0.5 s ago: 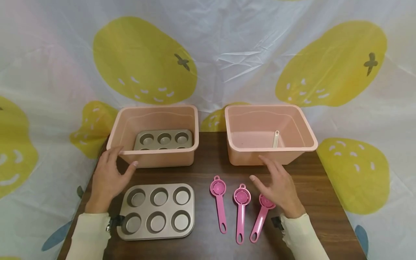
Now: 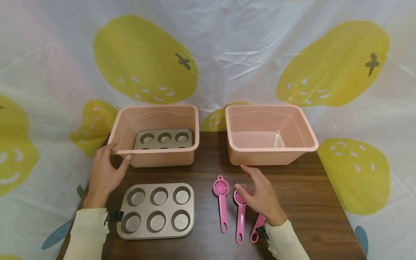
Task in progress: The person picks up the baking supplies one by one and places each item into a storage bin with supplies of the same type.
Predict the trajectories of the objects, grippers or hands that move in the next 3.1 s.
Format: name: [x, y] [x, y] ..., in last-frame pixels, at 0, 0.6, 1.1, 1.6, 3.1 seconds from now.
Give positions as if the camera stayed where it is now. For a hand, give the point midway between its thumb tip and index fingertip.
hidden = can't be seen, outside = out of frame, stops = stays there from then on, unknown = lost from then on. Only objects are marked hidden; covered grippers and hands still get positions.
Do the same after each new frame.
left hand: [130, 149] [126, 149] [124, 145] [124, 141] [126, 141]
right hand: [239, 174] [221, 181] [211, 186] [201, 192] [192, 196]

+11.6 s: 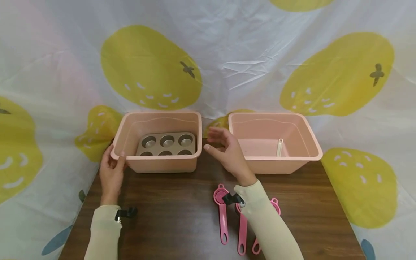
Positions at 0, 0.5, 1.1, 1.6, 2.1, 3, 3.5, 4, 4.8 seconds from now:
left hand: [126, 148] [131, 154] [144, 161] [166, 170] [185, 178] [203, 186] [211, 190] [218, 192] [225, 193]
right hand: [210, 137] [220, 141] [231, 149] [246, 153] [257, 155] [274, 155] [289, 152] [298, 150] [307, 149]

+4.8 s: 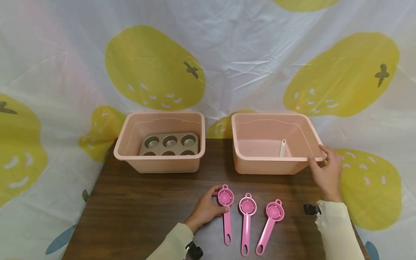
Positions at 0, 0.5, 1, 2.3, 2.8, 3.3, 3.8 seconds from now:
pink plastic egg separator: [227, 212] [227, 212] [226, 210] [225, 199] [229, 186] [236, 172] [243, 154]
left hand: [227, 193] [228, 194] [227, 192] [225, 181] [229, 170] [234, 156] [240, 139]

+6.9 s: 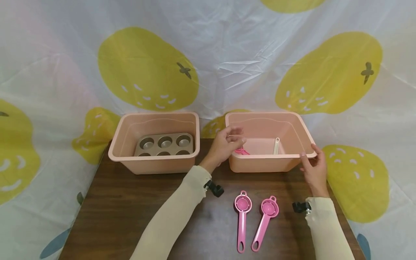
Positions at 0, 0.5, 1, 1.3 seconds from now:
left hand: [245, 134] [242, 149] [240, 163] [240, 171]

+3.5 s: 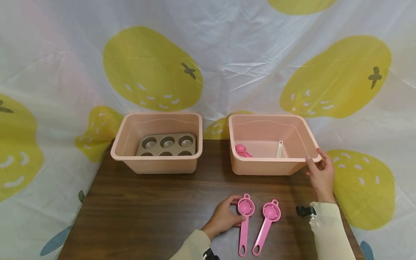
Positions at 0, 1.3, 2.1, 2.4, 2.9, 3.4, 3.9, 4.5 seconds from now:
pink plastic egg separator: [245, 222] [243, 214] [246, 208] [247, 201] [251, 191] [252, 174] [254, 160] [255, 146]
left hand: [245, 204] [242, 197] [245, 189] [246, 184] [249, 174] [249, 158] [251, 146] [251, 133]

